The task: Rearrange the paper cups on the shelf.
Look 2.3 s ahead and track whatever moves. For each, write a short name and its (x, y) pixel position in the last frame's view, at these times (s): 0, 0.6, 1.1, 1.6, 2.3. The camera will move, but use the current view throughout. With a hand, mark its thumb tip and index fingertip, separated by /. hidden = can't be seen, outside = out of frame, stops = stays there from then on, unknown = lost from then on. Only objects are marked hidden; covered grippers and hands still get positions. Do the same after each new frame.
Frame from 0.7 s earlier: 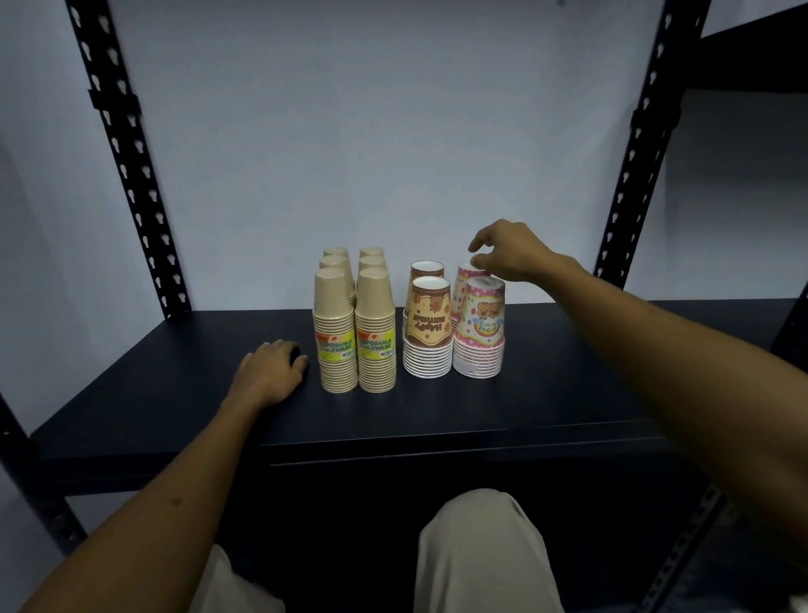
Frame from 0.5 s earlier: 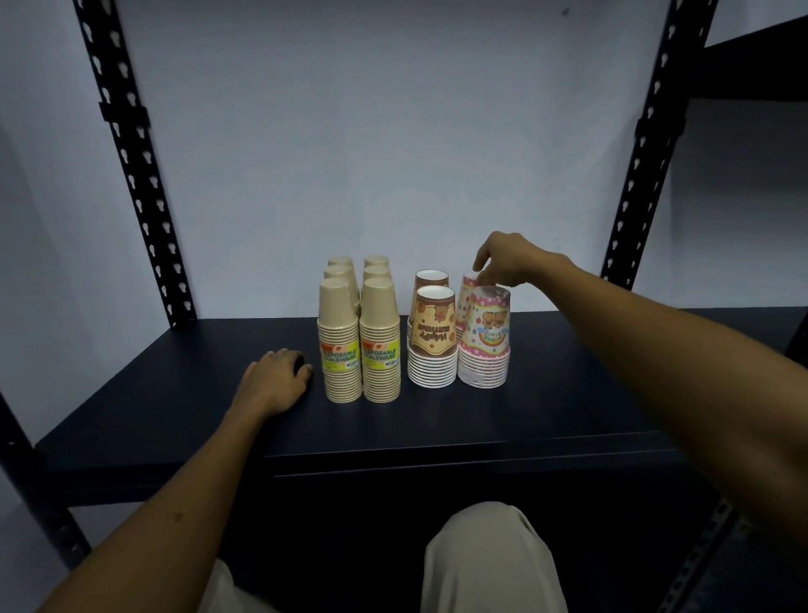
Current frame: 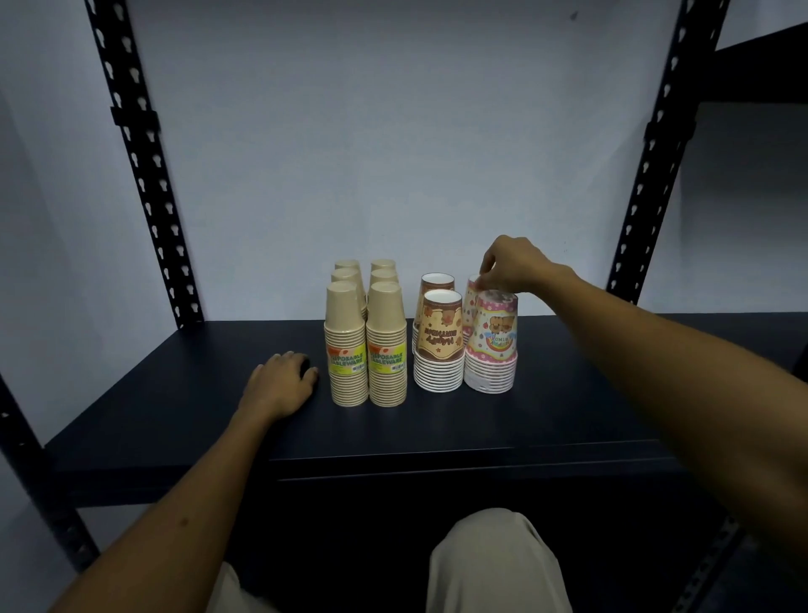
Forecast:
left hand: (314, 367)/(308, 373) (314, 367)/(308, 375) (313, 372)/(310, 368) (341, 393)/(335, 371) (342, 393)/(336, 375)
right hand: (475, 280)/(484, 273) (442, 279)/(437, 278) (431, 266)/(424, 247) (392, 383)/(407, 366) (394, 382)/(403, 369)

